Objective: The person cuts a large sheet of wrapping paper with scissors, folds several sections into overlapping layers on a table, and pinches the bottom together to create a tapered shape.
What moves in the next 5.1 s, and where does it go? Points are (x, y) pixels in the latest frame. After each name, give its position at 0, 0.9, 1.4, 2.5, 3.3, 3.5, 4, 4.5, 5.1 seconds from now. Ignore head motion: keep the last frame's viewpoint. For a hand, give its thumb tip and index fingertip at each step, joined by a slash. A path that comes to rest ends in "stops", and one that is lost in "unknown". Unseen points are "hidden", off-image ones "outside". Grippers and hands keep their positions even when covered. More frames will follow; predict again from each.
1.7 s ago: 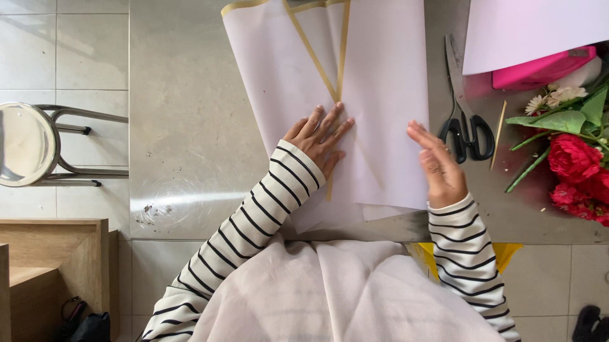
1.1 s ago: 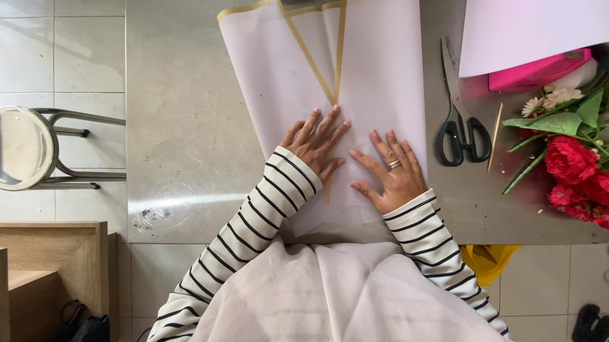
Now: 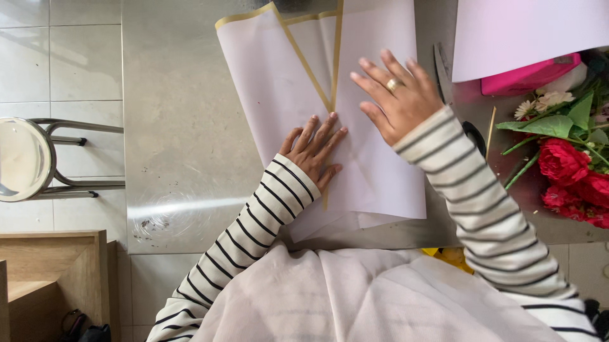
left hand: (339, 165)/(345, 129) (344, 167)/(352, 128) (344, 164)/(350, 127) (344, 161)/(343, 124) (347, 167)/(345, 125) (342, 164)/(343, 123) (344, 226)/(354, 161) (344, 227)/(341, 169) (335, 197)/(336, 170)
right hand: (362, 105)/(356, 76) (332, 73)/(314, 54) (355, 98)/(354, 67) (354, 97)/(357, 63) (338, 187)/(334, 152) (337, 187)/(334, 151) (338, 188)/(335, 152) (336, 188)/(334, 152) (335, 190)/(338, 147)

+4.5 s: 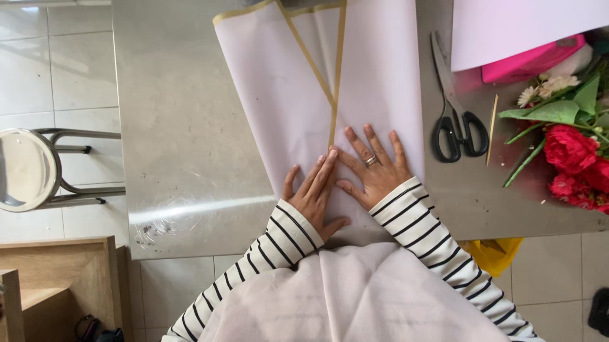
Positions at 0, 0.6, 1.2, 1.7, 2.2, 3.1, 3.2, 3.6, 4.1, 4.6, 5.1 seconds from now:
left hand: (346, 225)/(340, 166) (336, 195)/(335, 167) (338, 195)/(337, 160) (341, 182)/(338, 155) (336, 172)/(336, 157) (332, 171)/(336, 145) (336, 171)/(336, 145) (341, 179)/(336, 143) (345, 175)/(353, 148) (348, 180)/(362, 152) (346, 178)/(361, 152)
right hand: (336, 186)/(333, 149) (336, 187)/(337, 144) (340, 178)/(340, 141) (357, 147)/(353, 116) (372, 103)/(373, 68) (342, 160)/(339, 127) (342, 160)/(339, 127) (472, 96)/(456, 83) (581, 33)/(573, 26) (572, 35)/(576, 22) (574, 51)/(572, 57)

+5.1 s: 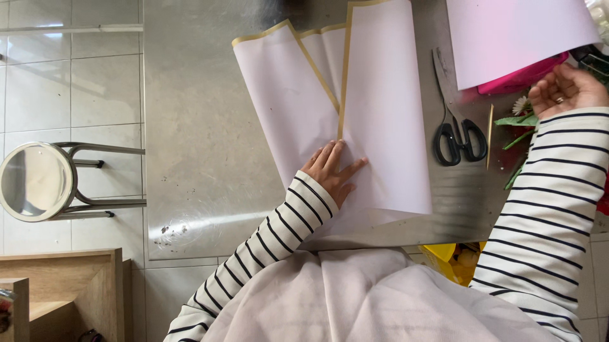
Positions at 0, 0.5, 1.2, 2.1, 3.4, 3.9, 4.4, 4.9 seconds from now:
left hand: (351, 185)/(365, 159) (356, 191)/(364, 159) (365, 192)/(361, 161) (369, 186)/(365, 155) (349, 163)/(344, 125) stops
right hand: (557, 66)/(556, 71) (435, 162)/(437, 151) (378, 221)/(375, 212) (393, 215)/(389, 202) (560, 52)/(566, 55) (553, 82)/(543, 90) (418, 116)/(419, 121) (344, 113)/(351, 113)

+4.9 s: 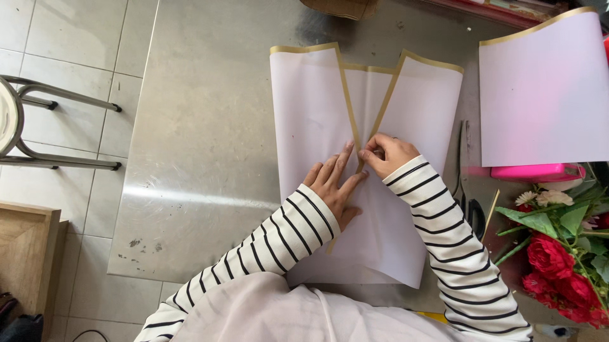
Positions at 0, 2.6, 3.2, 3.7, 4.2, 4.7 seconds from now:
folded lilac wrapping paper with gold trim: (362, 166) (373, 170) (362, 169) (371, 166) (382, 160) (378, 159)
left hand: (356, 212)/(364, 173) (317, 215)/(307, 198) (302, 220)/(293, 208) (317, 221)/(292, 195) (315, 262)/(331, 252) (321, 258)/(321, 251)
right hand: (362, 154)/(368, 154) (573, 160)/(577, 160) (407, 230)/(446, 207) (392, 237)/(407, 221) (337, 281)/(351, 248) (337, 269)/(345, 258)

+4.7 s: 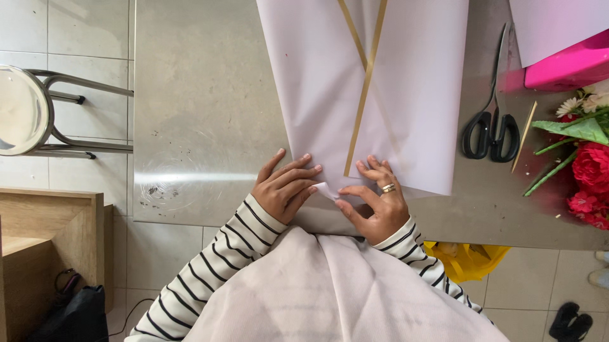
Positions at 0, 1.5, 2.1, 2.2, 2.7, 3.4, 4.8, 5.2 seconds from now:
pink tape dispenser: (568, 66) (568, 66) (568, 66) (568, 66) (568, 66) (568, 66) (573, 60) (584, 53)
left hand: (317, 190)/(318, 185) (330, 190)/(334, 173) (328, 189)/(311, 159) (328, 189)/(320, 161) (336, 194)/(320, 161) stops
right hand: (335, 202)/(343, 189) (330, 216)/(331, 189) (332, 216)/(328, 190) (332, 217)/(329, 191) (515, 136)/(499, 142) outside outside outside

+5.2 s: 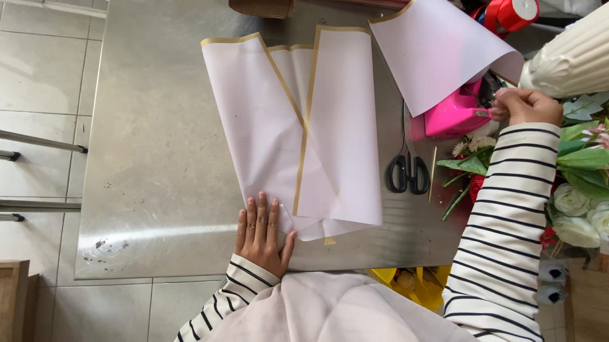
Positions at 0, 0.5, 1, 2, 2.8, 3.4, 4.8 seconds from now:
left hand: (293, 231)/(274, 201) (295, 233)/(273, 202) (300, 232)/(275, 200) (255, 220)/(248, 179) (317, 245)/(311, 236) (314, 241)/(304, 241) (312, 237)/(310, 227)
right hand: (496, 91)/(499, 95) (467, 128)/(471, 131) (289, 220)/(298, 206) (354, 237)/(330, 232) (335, 228)/(331, 226) (326, 216)/(331, 215) (323, 218)/(334, 210)

